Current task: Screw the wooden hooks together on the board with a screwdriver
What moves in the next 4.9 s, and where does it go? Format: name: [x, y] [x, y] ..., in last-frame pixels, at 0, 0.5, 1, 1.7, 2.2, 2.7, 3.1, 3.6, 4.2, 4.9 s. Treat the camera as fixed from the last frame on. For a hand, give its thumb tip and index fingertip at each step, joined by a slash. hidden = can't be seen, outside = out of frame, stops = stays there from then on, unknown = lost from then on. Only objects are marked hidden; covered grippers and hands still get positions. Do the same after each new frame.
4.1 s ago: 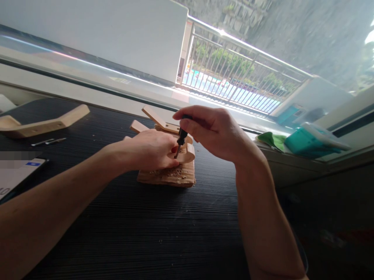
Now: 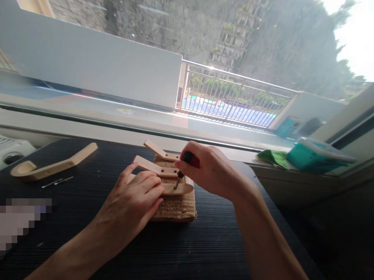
right hand: [177, 163]/[183, 164] [180, 160]/[180, 161] [180, 162]/[174, 161] [180, 158]/[180, 162] [180, 157]/[183, 161] [182, 157]/[183, 161] [177, 164]/[175, 167] [178, 159]/[182, 164] [180, 162]/[183, 164] [185, 159]/[183, 163]

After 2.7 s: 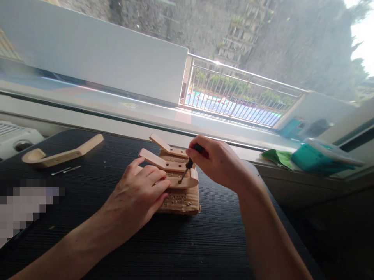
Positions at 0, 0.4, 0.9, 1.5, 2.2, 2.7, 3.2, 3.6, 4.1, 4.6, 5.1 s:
small black-handled screwdriver: [190, 163] [186, 165] [188, 164] [189, 165] [191, 164] [187, 168] [189, 165] [186, 167] [188, 165] [195, 170] [186, 170]
left hand: [164, 188]/[171, 187] [164, 189]/[170, 188] [165, 189]/[170, 188] [165, 189]/[171, 188] [166, 190]/[171, 188] [164, 190]/[171, 188] [165, 190]/[171, 187] [164, 190]/[171, 189] [164, 190]/[171, 187] [165, 190]/[171, 189] [180, 207]/[186, 197]
right hand: [190, 151]/[190, 155] [185, 158]/[182, 161] [185, 153]/[189, 158] [187, 156]/[190, 158] [193, 153]/[190, 157] [185, 160]/[182, 163] [187, 150]/[189, 157] [185, 160]/[183, 161] [187, 153]/[186, 153] [194, 170]/[194, 174] [191, 168]/[188, 173]

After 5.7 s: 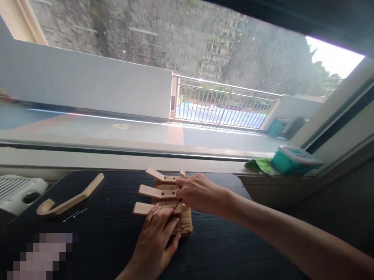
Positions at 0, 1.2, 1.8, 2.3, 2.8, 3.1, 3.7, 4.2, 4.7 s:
left hand: [176, 228]/[181, 219] [174, 235]/[179, 223] [175, 235]/[179, 221] [175, 236]/[179, 223] [174, 233]/[179, 223] [173, 233]/[179, 222] [174, 235]/[180, 223] [174, 234]/[180, 223] [149, 206]/[146, 198]
right hand: [182, 195]/[183, 200] [181, 197]/[182, 202] [180, 196]/[181, 202] [182, 195]/[181, 202] [181, 198]/[185, 202] [178, 198]/[179, 206] [181, 195]/[178, 200] [178, 198]/[178, 201] [179, 204]/[181, 206]

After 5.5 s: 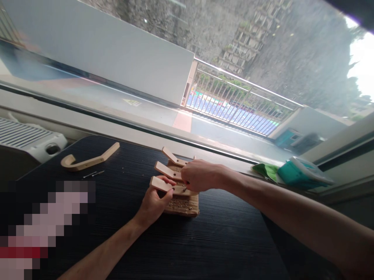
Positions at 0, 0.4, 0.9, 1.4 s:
right hand: [190, 184]/[191, 187] [188, 185]/[186, 188] [187, 191]/[185, 181] [198, 184]/[194, 191]

